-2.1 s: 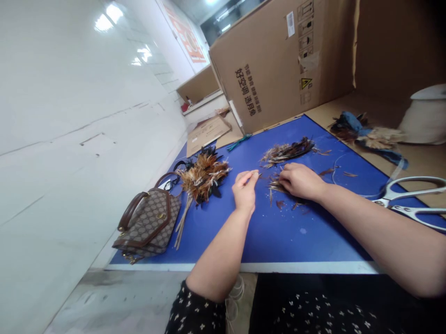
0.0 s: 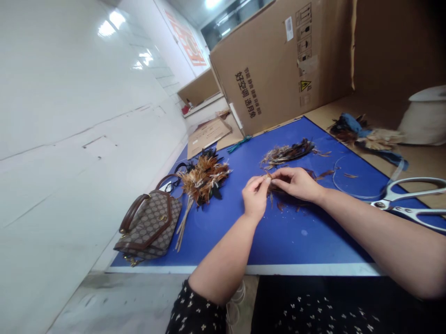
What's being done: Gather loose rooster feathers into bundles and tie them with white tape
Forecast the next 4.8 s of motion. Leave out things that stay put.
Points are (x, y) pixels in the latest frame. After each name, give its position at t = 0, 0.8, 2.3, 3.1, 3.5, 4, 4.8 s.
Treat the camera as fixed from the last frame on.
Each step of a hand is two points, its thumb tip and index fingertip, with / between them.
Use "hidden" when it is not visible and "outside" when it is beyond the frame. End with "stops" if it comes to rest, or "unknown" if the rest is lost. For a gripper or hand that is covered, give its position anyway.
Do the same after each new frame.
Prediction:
small bundle of reddish-brown feathers: (269, 185) (269, 186) (260, 182) (269, 186) (269, 187) (272, 189) (272, 196)
left hand: (269, 179)/(271, 179) (268, 178)/(268, 177) (259, 174)/(257, 173) (269, 179)/(270, 179) (269, 178)/(268, 177) (271, 179)/(271, 178) (277, 184)/(277, 190)
right hand: (272, 182)/(270, 182) (272, 180)/(281, 190) (275, 179)/(276, 182) (273, 187)/(276, 190) (269, 182)/(272, 185) (269, 181)/(275, 185) (273, 180)/(272, 182)

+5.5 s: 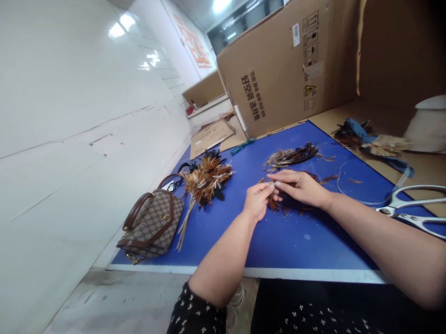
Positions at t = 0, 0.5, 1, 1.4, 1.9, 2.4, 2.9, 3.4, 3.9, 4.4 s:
small bundle of reddish-brown feathers: (274, 199) (265, 194) (264, 193) (266, 193) (271, 195) (277, 196) (274, 195) (272, 194) (266, 191) (268, 188)
handful of loose dark brown feathers: (293, 199) (293, 199) (285, 184) (285, 176) (289, 172) (289, 175) (289, 174) (291, 183) (291, 178) (290, 179)
left hand: (277, 185)/(277, 190) (266, 178)/(267, 180) (264, 177)/(265, 179) (266, 178)/(267, 180) (270, 179)/(270, 181) (276, 180)/(275, 184) (272, 180)/(273, 184) (269, 179)/(270, 183) (261, 176)/(263, 179) (259, 177)/(265, 179)
right hand: (276, 185)/(266, 180) (279, 181)/(275, 182) (285, 181)/(286, 184) (286, 173)/(285, 173) (278, 175)/(281, 177) (278, 174)/(284, 181) (280, 173)/(284, 179) (274, 192)/(275, 191) (274, 181)/(280, 186) (271, 182)/(278, 189)

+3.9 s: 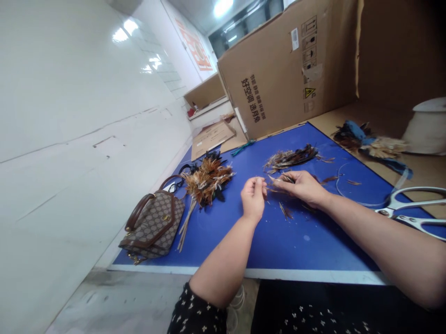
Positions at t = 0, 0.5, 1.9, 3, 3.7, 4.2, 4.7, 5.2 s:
handful of loose dark brown feathers: (287, 180) (286, 181) (287, 176) (289, 170) (285, 180) (286, 176) (285, 179) (287, 176)
left hand: (260, 178)/(263, 181) (259, 178)/(264, 180) (269, 180)/(271, 180) stops
right hand: (273, 182)/(279, 188) (271, 183)/(277, 191) (274, 177)/(280, 185) (279, 171)/(285, 181) (274, 182)/(282, 186) (276, 178)/(283, 182) (274, 181)/(282, 186) (276, 177)/(285, 183)

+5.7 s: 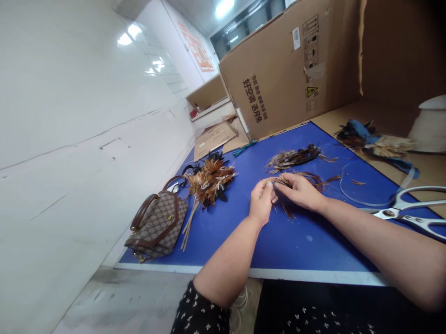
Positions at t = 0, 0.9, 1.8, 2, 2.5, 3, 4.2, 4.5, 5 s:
small bundle of reddish-brown feathers: (274, 194) (274, 193) (281, 200) (280, 201) (280, 208) (279, 201) (276, 193) stops
handful of loose dark brown feathers: (286, 183) (289, 177) (294, 186) (293, 186) (296, 187) (292, 179) (285, 177) stops
left hand: (273, 180)/(276, 181) (269, 179)/(272, 187) (281, 187)/(281, 195) (282, 188)/(282, 195) (288, 199)/(284, 208) (281, 186)/(282, 193) (275, 181)/(277, 185) (275, 181)/(276, 181) (273, 180)/(275, 180)
right hand: (274, 185)/(278, 189) (278, 178)/(279, 182) (279, 189)/(269, 183) (279, 190)/(268, 186) (283, 196)/(276, 194) (278, 181)/(274, 182) (276, 180)/(284, 184) (274, 184)/(280, 187) (272, 185)/(279, 189)

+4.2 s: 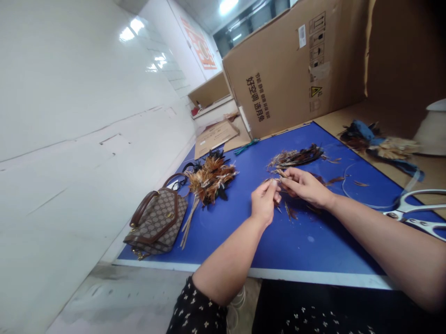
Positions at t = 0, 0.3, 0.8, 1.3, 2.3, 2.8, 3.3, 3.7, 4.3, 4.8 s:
small bundle of reddish-brown feathers: (277, 193) (276, 193) (276, 191) (272, 193) (275, 194) (275, 195) (276, 194) (274, 191) (274, 191) (269, 188)
left hand: (277, 181)/(279, 185) (277, 181)/(278, 181) (276, 179)/(277, 179) (268, 178)/(270, 180) (277, 182)/(279, 182) (278, 183)/(279, 182) (276, 180)/(275, 181) (273, 179)/(274, 182) (273, 179)/(273, 186) (262, 176)/(265, 180)
right hand: (279, 179)/(286, 183) (276, 183)/(282, 187) (275, 184)/(281, 189) (279, 177)/(287, 189) (279, 179)/(282, 186) (287, 171)/(290, 176) (284, 172)/(286, 173) (278, 179)/(280, 180) (273, 186)/(278, 187) (276, 182)/(282, 186)

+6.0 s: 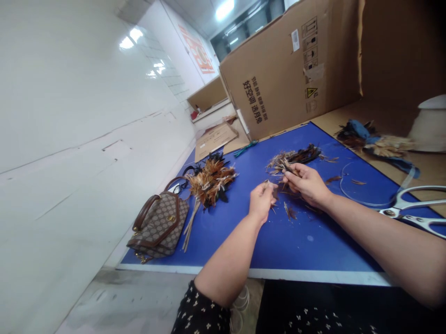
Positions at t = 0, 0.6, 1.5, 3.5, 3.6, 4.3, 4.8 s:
small bundle of reddish-brown feathers: (272, 195) (275, 193) (264, 191) (267, 188) stops
handful of loose dark brown feathers: (290, 170) (285, 175) (287, 175) (290, 179) (291, 179) (290, 181) (291, 178)
left hand: (275, 181)/(277, 186) (276, 180)/(277, 179) (252, 175)/(257, 184) (261, 177)/(261, 187) (259, 177)/(260, 187) (260, 178)/(264, 186) (260, 176)/(264, 184)
right hand: (282, 172)/(286, 174) (275, 180)/(280, 181) (281, 175)/(286, 181) (278, 180)/(281, 185) (279, 179)/(282, 184) (276, 181)/(278, 186) (277, 179)/(279, 179)

